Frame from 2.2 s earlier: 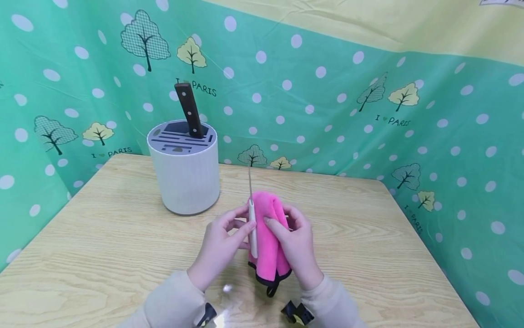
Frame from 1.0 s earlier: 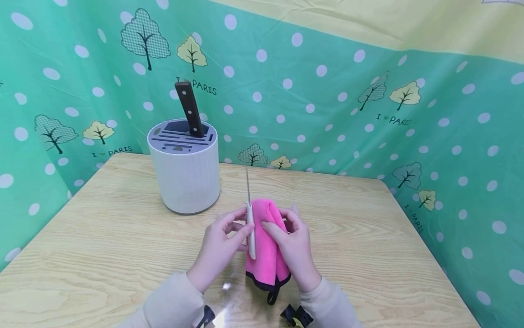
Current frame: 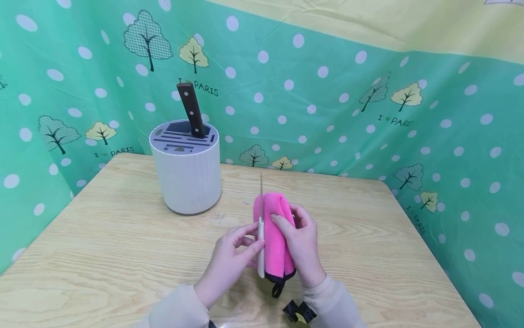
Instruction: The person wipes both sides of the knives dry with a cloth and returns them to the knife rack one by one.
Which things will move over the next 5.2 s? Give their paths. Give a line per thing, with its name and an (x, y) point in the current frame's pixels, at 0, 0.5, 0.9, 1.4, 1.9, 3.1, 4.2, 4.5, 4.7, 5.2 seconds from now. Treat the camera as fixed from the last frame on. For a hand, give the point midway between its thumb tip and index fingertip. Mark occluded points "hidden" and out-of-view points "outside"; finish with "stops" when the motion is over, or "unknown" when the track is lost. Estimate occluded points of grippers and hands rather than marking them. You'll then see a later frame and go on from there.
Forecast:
pink cloth with black trim: (276, 237) (272, 237) (269, 241) (266, 244) (266, 241) (270, 241) stops
white-handled steel knife: (261, 223) (255, 216) (251, 212) (248, 212) (239, 206) (191, 140) (148, 122) (149, 122) (154, 123) (165, 120)
left hand: (260, 234) (255, 228) (250, 221) (247, 219) (236, 215) (174, 147) (120, 121) (120, 120) (124, 117) (137, 112)
right hand: (273, 210) (268, 213) (265, 217) (262, 219) (266, 217) (270, 218) stops

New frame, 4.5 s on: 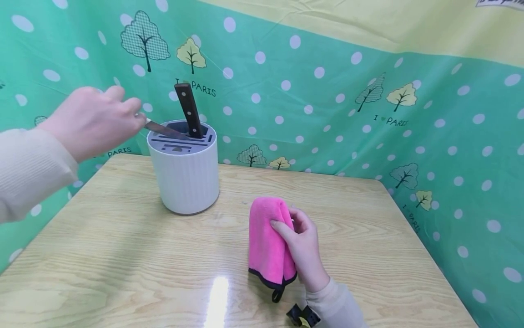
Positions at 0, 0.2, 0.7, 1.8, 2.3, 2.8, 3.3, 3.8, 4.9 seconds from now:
pink cloth with black trim: (271, 241) (271, 241) (271, 241) (273, 240) (280, 232) (300, 220) (319, 218) (325, 222) (330, 222)
white-handled steel knife: (147, 122) (152, 123) (163, 120) hidden (167, 112) (173, 123) stops
pale pink knife: hidden hidden hidden hidden hidden hidden (300, 250) (300, 250) (298, 235)
left hand: (118, 120) (122, 118) (135, 113) (167, 137) (179, 136) (213, 165) (242, 200) (274, 247) (297, 261)
right hand: (271, 217) (271, 217) (271, 218) (274, 215) (284, 208) (308, 198) (330, 197) (338, 200) (339, 200)

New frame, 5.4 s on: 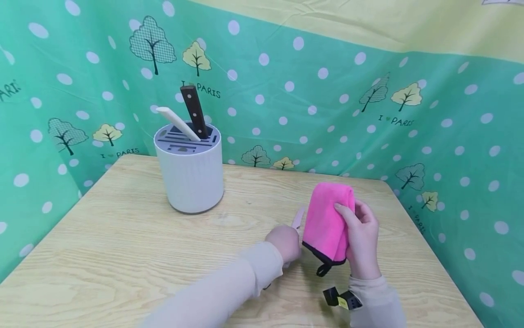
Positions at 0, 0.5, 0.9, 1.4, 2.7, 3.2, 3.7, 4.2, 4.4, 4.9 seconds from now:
pink cloth with black trim: (328, 222) (327, 226) (322, 225) (324, 219) (277, 201) (279, 202) (281, 205) (288, 205) (297, 199) (314, 190)
pale pink knife: (292, 231) (274, 230) (261, 219) (257, 215) (254, 221) (258, 222) (259, 225) (262, 224) stops
left hand: (291, 255) (267, 249) (249, 231) (236, 231) (252, 231) (254, 233) (252, 235) (250, 238) stops
right hand: (339, 201) (335, 204) (328, 203) (325, 197) (270, 216) (275, 214) (273, 211) (280, 209) (291, 203) (312, 197)

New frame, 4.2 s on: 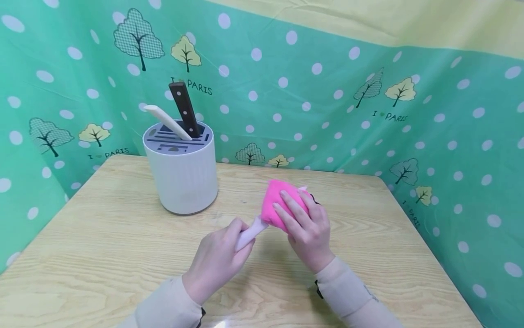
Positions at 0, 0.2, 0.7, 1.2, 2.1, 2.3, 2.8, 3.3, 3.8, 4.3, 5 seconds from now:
pink cloth with black trim: (283, 205) (292, 199) (310, 189) (312, 189) (288, 202) (282, 205) (272, 213) (275, 211) (287, 201) (300, 194) (309, 211)
right hand: (275, 210) (287, 203) (308, 196) (311, 195) (284, 208) (278, 211) (266, 221) (268, 217) (282, 207) (297, 199) (312, 202)

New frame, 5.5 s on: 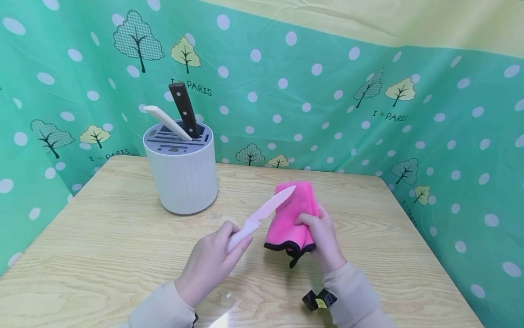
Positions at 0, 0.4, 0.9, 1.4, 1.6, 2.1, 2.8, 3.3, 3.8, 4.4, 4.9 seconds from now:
pink cloth with black trim: (293, 217) (280, 224) (273, 231) (270, 232) (270, 233) (271, 234) (282, 227) (295, 218) (294, 218) (283, 226) (281, 229)
left hand: (241, 241) (241, 239) (244, 242) (246, 244) (245, 246) (245, 246) (243, 249) stops
right hand: (295, 213) (286, 226) (275, 226) (263, 223) (262, 228) (265, 229) (282, 232) (297, 224) (297, 227) (286, 233) (284, 235)

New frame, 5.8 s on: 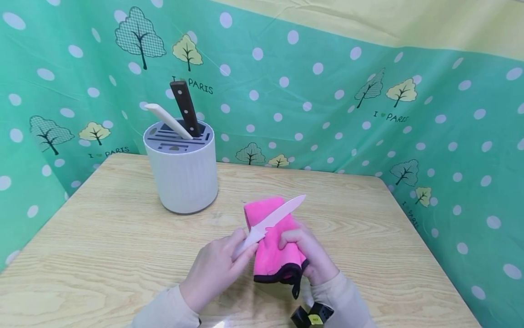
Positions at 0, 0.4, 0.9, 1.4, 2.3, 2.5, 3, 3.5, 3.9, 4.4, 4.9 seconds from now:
pink cloth with black trim: (275, 239) (278, 236) (284, 232) (293, 224) (306, 210) (304, 210) (303, 209) (307, 208) (290, 217) (274, 227) (265, 235)
pale pink knife: (260, 231) (260, 228) (260, 228) (259, 229) (257, 230) (256, 233) (256, 236) (253, 235) (253, 227) (250, 224) (247, 219)
left hand: (246, 252) (246, 250) (245, 250) (245, 249) (245, 249) (247, 247) (252, 252) (251, 247) (251, 237) (248, 231) (248, 227)
right hand: (275, 240) (281, 239) (288, 233) (297, 229) (308, 216) (307, 213) (303, 211) (305, 204) (289, 207) (270, 217) (259, 226)

